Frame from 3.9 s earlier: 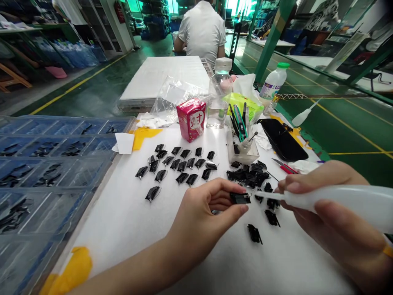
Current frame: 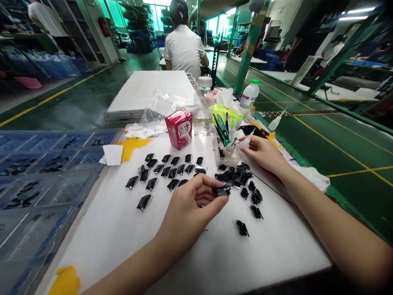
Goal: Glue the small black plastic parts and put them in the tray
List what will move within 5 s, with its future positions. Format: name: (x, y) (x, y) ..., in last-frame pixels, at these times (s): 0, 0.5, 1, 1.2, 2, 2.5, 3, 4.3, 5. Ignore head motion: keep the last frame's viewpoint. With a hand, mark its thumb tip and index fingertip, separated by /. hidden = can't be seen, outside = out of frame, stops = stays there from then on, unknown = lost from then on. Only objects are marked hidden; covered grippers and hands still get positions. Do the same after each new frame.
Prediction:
white glue squeeze bottle: (253, 147) (245, 147) stops
small black plastic housing: (221, 191) (221, 196) (262, 252) (234, 213) (220, 188) (219, 189) (211, 180) stops
thin metal applicator rod: hidden hidden hidden hidden hidden (233, 146) (238, 169) (246, 152) (245, 140)
small black plastic cover: (243, 228) (243, 228) (245, 205) (238, 207) stops
small black plastic cover: (256, 211) (256, 214) (254, 201) (253, 196) (246, 205) (245, 209) stops
left hand: (229, 197)/(222, 192) (236, 213)/(228, 204) (274, 275)/(265, 253) (249, 226)/(238, 213) (227, 194)/(220, 187) (226, 193)/(218, 187) (220, 185)/(214, 178) (222, 187)/(216, 181) (218, 184)/(213, 181)
right hand: (239, 149)/(238, 144) (267, 233)/(257, 217) (252, 212)/(245, 208) (255, 202)/(249, 198) (251, 207)/(248, 205) (236, 155)/(238, 148) (252, 147)/(264, 154) (257, 143)/(269, 149) (240, 144)/(240, 145)

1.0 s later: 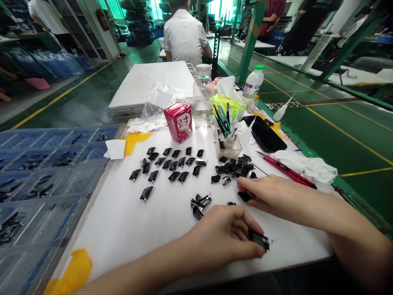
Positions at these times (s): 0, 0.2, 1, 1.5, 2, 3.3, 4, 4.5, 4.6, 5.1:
small black plastic housing: (259, 239) (232, 203) (218, 179) (217, 179) (209, 171) (210, 174) (208, 171) (204, 165) stops
thin metal applicator rod: hidden hidden hidden (231, 136) (236, 159) (244, 141) (244, 130) (231, 136) stops
small black plastic cover: (253, 191) (252, 187) (245, 195) (244, 199) (244, 199) (244, 199) (244, 199) (244, 199) hidden hidden
left hand: (270, 261)/(262, 241) (246, 215)/(236, 203) (225, 184)/(218, 178) (224, 184)/(216, 178) (217, 176)/(212, 169) (219, 177)/(214, 172) (215, 175)/(211, 172) (210, 167)/(205, 162) stops
right hand: (252, 203)/(245, 198) (255, 193)/(248, 189) (251, 197)/(247, 196) (235, 146)/(237, 138) (251, 137)/(263, 144) (255, 133)/(268, 138) (238, 134)/(239, 135) (226, 179)/(234, 177) (222, 202)/(221, 194) (225, 199)/(216, 193)

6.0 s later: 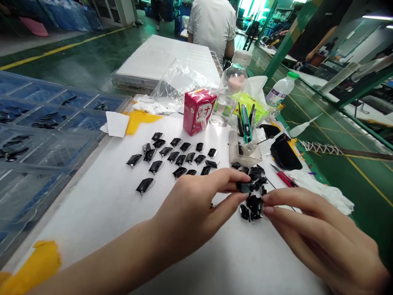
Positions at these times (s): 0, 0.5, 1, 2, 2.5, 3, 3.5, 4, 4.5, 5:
small black plastic housing: (244, 187) (247, 196) (251, 201) (259, 209) (256, 208) (251, 203) (253, 204) (252, 217) (256, 227) (244, 204)
left hand: (241, 197)/(248, 181) (237, 202)/(249, 194) (232, 203)/(255, 198) (249, 211)/(262, 215) (252, 212)/(259, 214) (249, 207)/(256, 209) (253, 207)/(255, 210) (253, 209)/(254, 221) (259, 220)/(252, 230) (239, 195)/(243, 201)

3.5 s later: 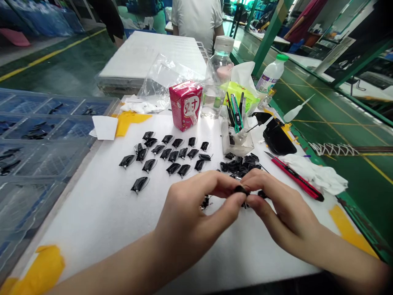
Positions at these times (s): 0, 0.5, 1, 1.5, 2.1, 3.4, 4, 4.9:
small black plastic housing: (241, 191) (241, 204) (244, 212) (234, 193) (236, 192) (232, 189) (229, 187) (243, 195)
long thin black stick: (259, 171) (259, 171) (259, 171) (259, 171) (259, 171) (316, 193) hidden (259, 191)
left hand: (241, 195)/(242, 197) (242, 196)/(243, 207) (247, 206)/(241, 216) (230, 184)/(233, 190) (237, 182)/(235, 189) (237, 184)/(231, 187) (230, 187)/(230, 192) (238, 201)/(247, 198)
right hand: (247, 201)/(242, 201) (248, 211)/(244, 205) (254, 209)/(240, 215) (264, 171)/(263, 160) (295, 154)/(300, 161) (273, 165)/(275, 168) (268, 191)/(265, 198) (262, 200)/(252, 207)

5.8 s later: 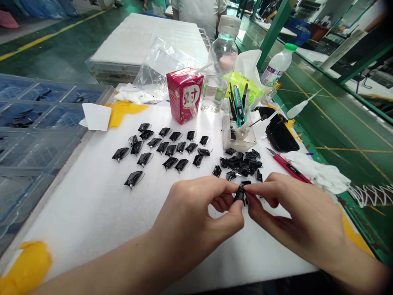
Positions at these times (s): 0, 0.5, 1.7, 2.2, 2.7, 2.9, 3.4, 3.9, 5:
white glue squeeze bottle: (262, 129) (262, 129) (262, 129) (262, 129) (262, 129) (262, 129) (262, 129) (263, 127) (352, 203)
small black plastic housing: (239, 194) (243, 195) (238, 193) (222, 168) (125, 170) (125, 169) stops
small black plastic housing: hidden hidden hidden hidden (198, 200) (198, 200) (203, 193) (233, 193) (229, 192)
long thin black stick: (257, 193) (267, 194) hidden hidden hidden hidden (273, 169) stops
left hand: (235, 203)/(243, 199) (240, 203)/(246, 201) (240, 197)/(235, 196) (218, 167)/(215, 169) (119, 163)/(124, 174) (167, 174)/(170, 177) (198, 194)/(204, 199) (251, 203)/(237, 192) (244, 204)/(246, 188)
right hand: (251, 193)/(247, 197) (256, 190)/(254, 194) (259, 172)/(257, 172) (258, 180)/(255, 176) (254, 181)/(246, 175) (251, 179)/(247, 174) (288, 135)/(296, 137) (257, 129)/(262, 125) (310, 195)/(273, 191)

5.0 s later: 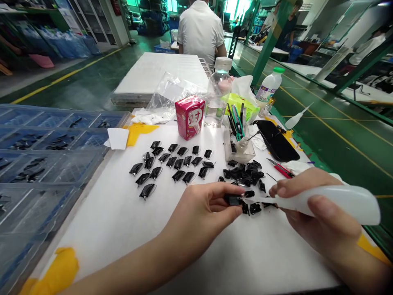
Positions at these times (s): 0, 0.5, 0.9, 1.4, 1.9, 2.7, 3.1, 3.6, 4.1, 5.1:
white glue squeeze bottle: (329, 203) (311, 209) (311, 208) (316, 207) (316, 207) (324, 205) (333, 197) (265, 146) hidden hidden
small black plastic housing: (233, 200) (238, 202) (238, 203) (239, 204) (239, 205) (238, 203) (238, 202) (232, 193) (224, 183) (218, 172)
thin metal applicator rod: (253, 135) (253, 135) (253, 135) (253, 135) (253, 135) (253, 135) (253, 135) (253, 135) (245, 136) (255, 184)
left hand: (247, 210)/(248, 197) (248, 214)/(253, 196) (249, 213)/(252, 196) (250, 213)/(252, 199) (249, 214)/(253, 201) (250, 214)/(251, 199) (249, 210)/(248, 200) (245, 206)/(234, 194) (239, 193)/(227, 182) (230, 175)/(219, 171)
right hand: (301, 200)/(272, 198) (292, 203)/(265, 205) (289, 205)/(265, 206) (295, 202)/(267, 202) (299, 201)/(270, 201) (304, 201)/(276, 201) (326, 195)/(295, 190) (256, 151)/(256, 146) (246, 141)/(253, 140) (252, 161)/(266, 169)

